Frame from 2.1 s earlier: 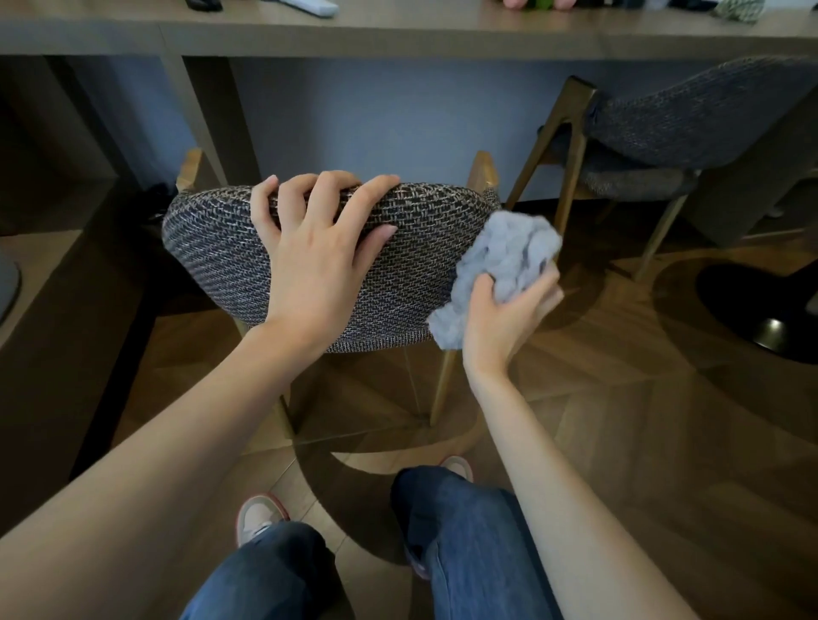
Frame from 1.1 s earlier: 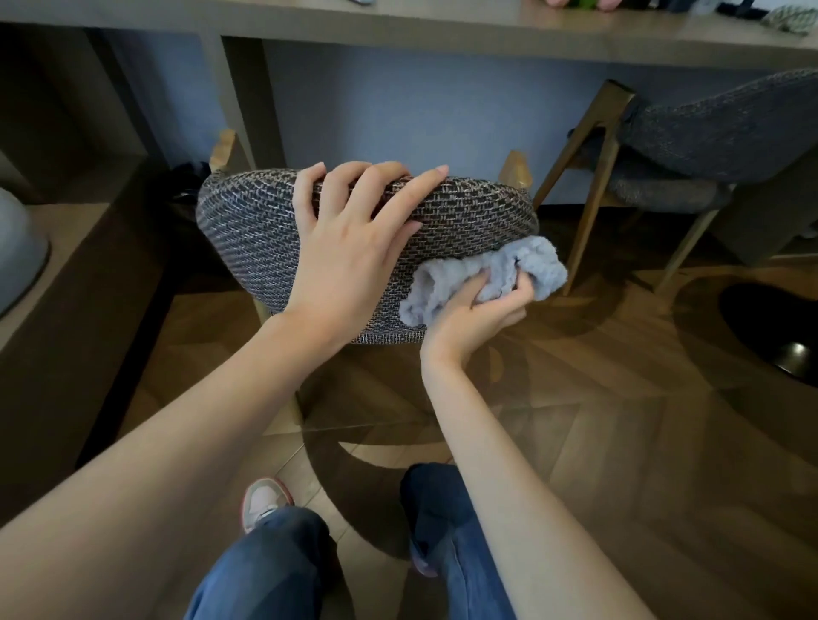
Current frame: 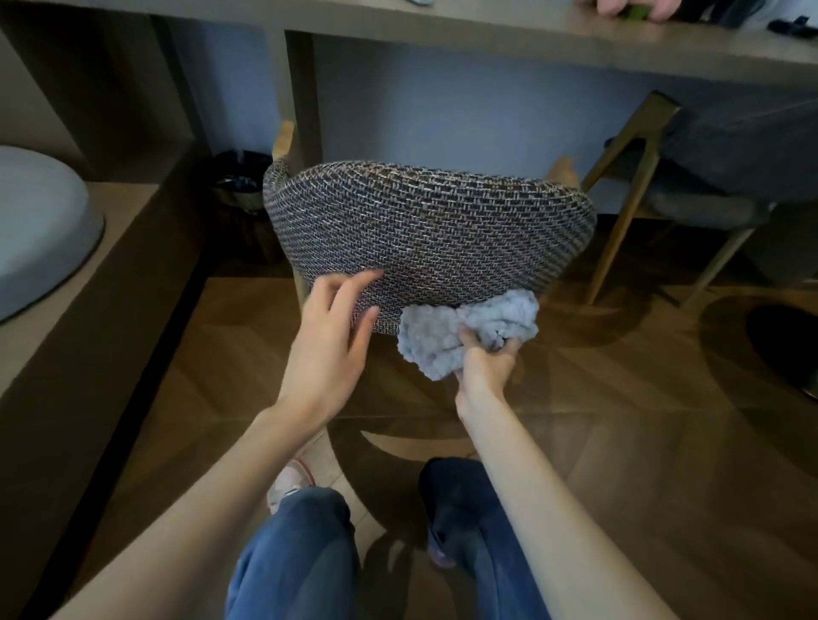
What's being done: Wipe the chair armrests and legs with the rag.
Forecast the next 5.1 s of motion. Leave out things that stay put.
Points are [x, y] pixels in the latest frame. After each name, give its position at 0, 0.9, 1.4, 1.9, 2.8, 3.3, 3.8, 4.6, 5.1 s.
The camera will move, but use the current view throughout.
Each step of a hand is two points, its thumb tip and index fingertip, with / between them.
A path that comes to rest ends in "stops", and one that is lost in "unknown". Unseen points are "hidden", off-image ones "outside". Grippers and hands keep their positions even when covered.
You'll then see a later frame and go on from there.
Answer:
light grey fluffy rag: [465, 330] [469, 253] [441, 334] [395, 208] [320, 202] [346, 289] [353, 328] [306, 259] [295, 278]
left hand: [375, 308]/[376, 263] [445, 279]/[435, 241] [411, 343]/[416, 323] [346, 225]/[335, 186] [278, 217]/[260, 191] [320, 298]/[316, 267] [349, 324]/[339, 307] [317, 254]/[277, 234] [292, 247]/[279, 217]
right hand: [458, 327]/[497, 312] [471, 278]/[500, 249] [453, 345]/[456, 331] [395, 245]/[412, 199] [339, 266]/[339, 205] [382, 333]/[360, 290] [383, 347]/[361, 300] [372, 223]/[356, 149] [360, 219]/[357, 151]

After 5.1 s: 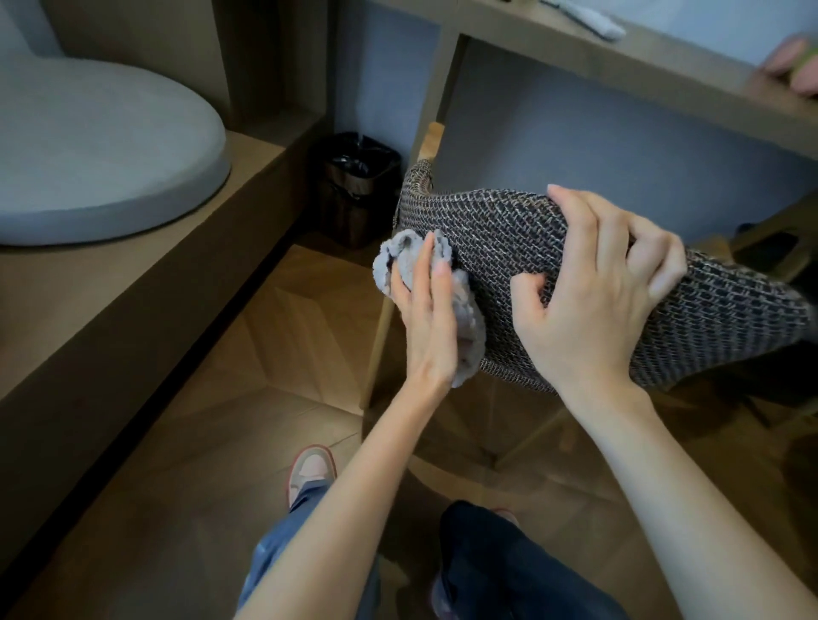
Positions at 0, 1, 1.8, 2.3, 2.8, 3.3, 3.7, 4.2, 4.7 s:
light grey fluffy rag: [432, 294] [410, 202] [403, 196] [401, 281] [470, 231] [497, 208] [496, 245] [411, 354] [364, 269]
black-and-white woven chair with wooden legs: [569, 300] [576, 300] [568, 299] [556, 301] [555, 306] [560, 281] [546, 268] stops
left hand: [443, 263]/[435, 226] [418, 183]/[392, 180] [405, 177]/[413, 172] [410, 254]/[402, 244] [541, 226]/[521, 183] [589, 225]/[549, 161] [557, 221]/[534, 179] [413, 282]/[443, 298] [378, 231]/[376, 241]
right hand: [541, 261]/[567, 188] [533, 259]/[562, 190] [531, 254]/[563, 189] [527, 256]/[560, 193] [605, 257]/[647, 220] [610, 242]/[661, 201] [652, 253]/[684, 190] [452, 337]/[462, 308] [396, 271]/[395, 273]

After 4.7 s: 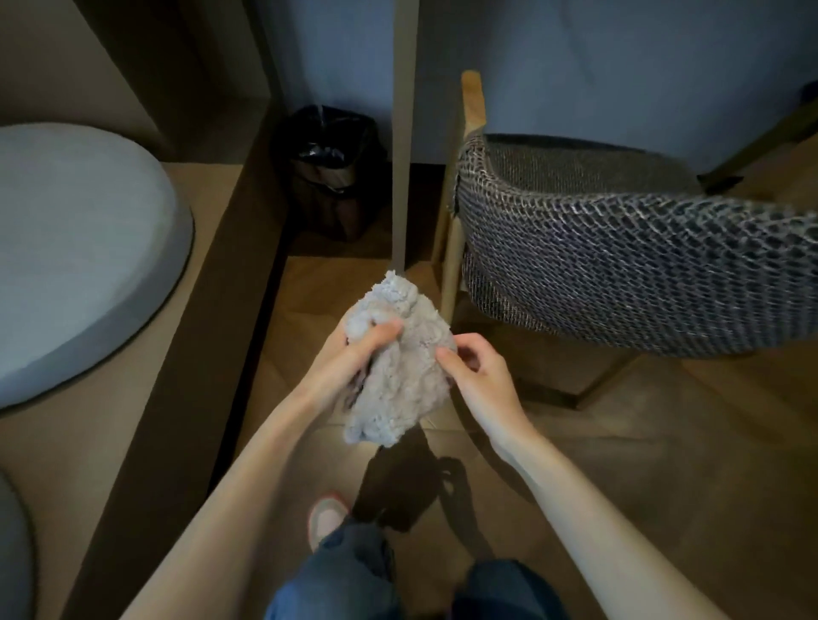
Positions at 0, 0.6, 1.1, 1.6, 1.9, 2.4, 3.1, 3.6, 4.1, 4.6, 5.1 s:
light grey fluffy rag: [399, 360] [407, 334] [449, 382] [506, 449] [501, 434] [508, 434] [549, 415] [682, 376] [634, 345] [621, 343] [592, 350]
left hand: [405, 320]/[400, 312] [401, 305]/[393, 278] [438, 347]/[449, 328] [505, 412]/[523, 400] [516, 404]/[512, 400] [508, 377]/[500, 380] [534, 398]/[548, 401] [547, 361]/[577, 341] [539, 346]/[570, 326] [509, 336]/[539, 315] [446, 304]/[449, 267]
right hand: [437, 348]/[435, 348] [438, 322]/[446, 327] [480, 386]/[521, 354] [526, 413]/[566, 385] [547, 421]/[540, 397] [534, 420]/[533, 448] [537, 422]/[563, 409] [687, 382]/[723, 379] [617, 355]/[640, 336] [610, 346]/[635, 335] [574, 358]/[614, 347]

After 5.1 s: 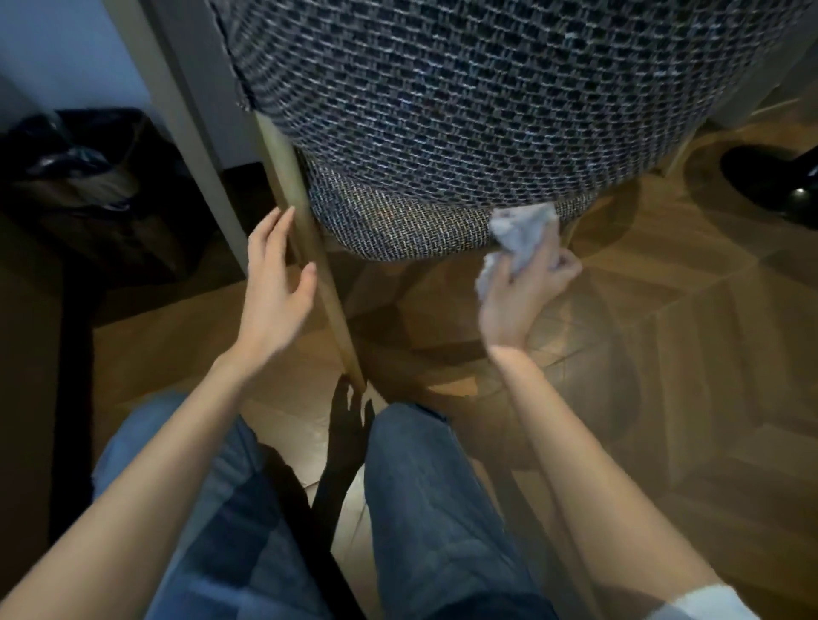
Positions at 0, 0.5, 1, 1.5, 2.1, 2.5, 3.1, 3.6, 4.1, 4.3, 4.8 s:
light grey fluffy rag: [516, 240] [407, 246] [372, 229] [472, 249] [248, 178] [299, 217] [332, 296] [331, 303] [334, 292] [346, 326] [348, 348]
left hand: [310, 263]/[290, 207] [293, 252]/[298, 193] [277, 244]/[275, 185] [298, 243]/[279, 180] [202, 167]/[188, 117] [277, 231]/[282, 210] [316, 304]/[314, 280] [303, 293]/[294, 277] [321, 282]/[300, 260] [334, 325]/[325, 310] [339, 348]/[335, 336]
right hand: [501, 260]/[538, 224] [375, 265]/[391, 215] [335, 253]/[310, 222] [451, 285]/[443, 273] [245, 195]/[257, 141] [296, 250]/[282, 220] [337, 313]/[343, 283] [331, 319]/[339, 297] [343, 292]/[337, 287] [347, 331]/[345, 321] [345, 352]/[344, 347]

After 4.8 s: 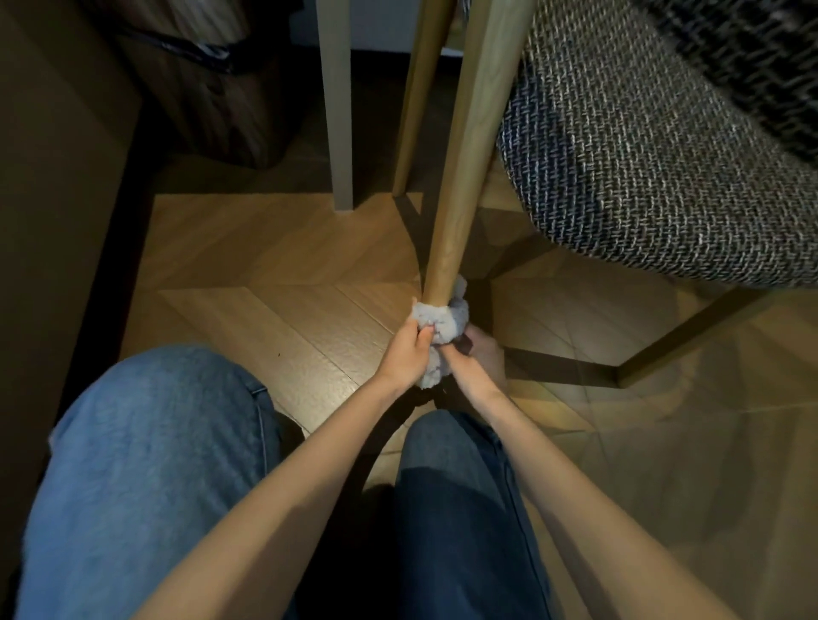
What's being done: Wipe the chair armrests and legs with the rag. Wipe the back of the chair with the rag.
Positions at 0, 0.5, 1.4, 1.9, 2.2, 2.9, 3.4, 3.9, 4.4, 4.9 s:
light grey fluffy rag: [440, 330] [480, 226] outside hidden hidden hidden outside outside outside hidden
black-and-white woven chair with wooden legs: [658, 141] [658, 141] [658, 141] [658, 141] [658, 141] outside outside outside outside outside
left hand: [428, 326]/[425, 307] [469, 199]/[441, 136] outside unknown
right hand: [435, 335]/[435, 327] [470, 251]/[472, 230] outside unknown

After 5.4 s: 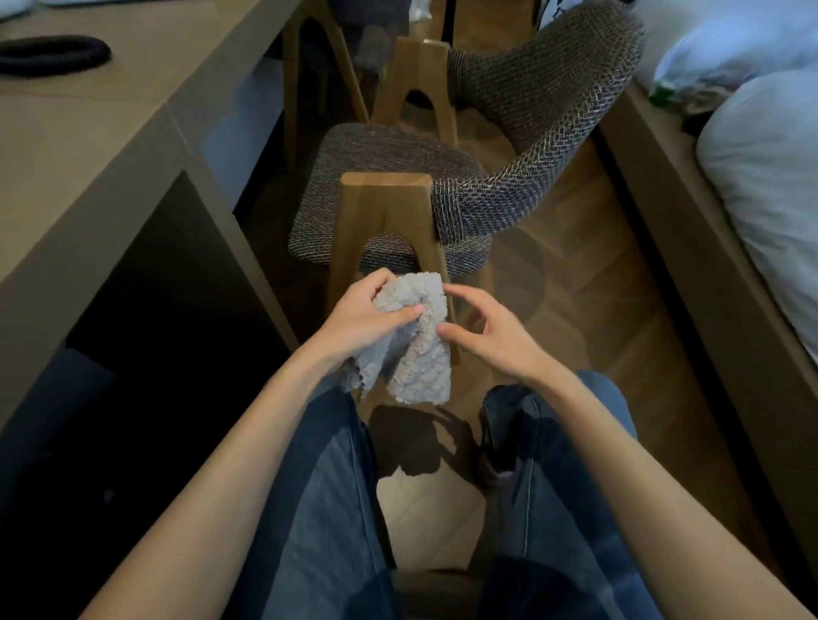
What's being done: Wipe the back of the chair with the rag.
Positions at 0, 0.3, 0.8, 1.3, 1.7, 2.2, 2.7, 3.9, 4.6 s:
light grey fluffy rag: [406, 335] [464, 288] [554, 191] [535, 220] [559, 184] [531, 204] [495, 192] [446, 225] [412, 187]
black-and-white woven chair with wooden legs: [447, 173] [447, 173] [474, 162] [476, 159] [476, 155] [473, 153] [468, 151] [452, 161] [438, 156]
left hand: [425, 305]/[410, 299] [445, 254]/[438, 228] [496, 189]/[508, 154] [495, 190]/[507, 157] [494, 191]/[507, 156] [472, 189]/[482, 161] [426, 189]/[441, 164] [417, 191]/[440, 164] [368, 217]/[361, 175]
right hand: [436, 327]/[433, 292] [499, 265]/[504, 278] [589, 165]/[593, 170] [551, 206]/[562, 205] [569, 176]/[582, 164] [553, 197]/[574, 185] [516, 194]/[542, 175] [456, 221]/[468, 209] [410, 187]/[414, 156]

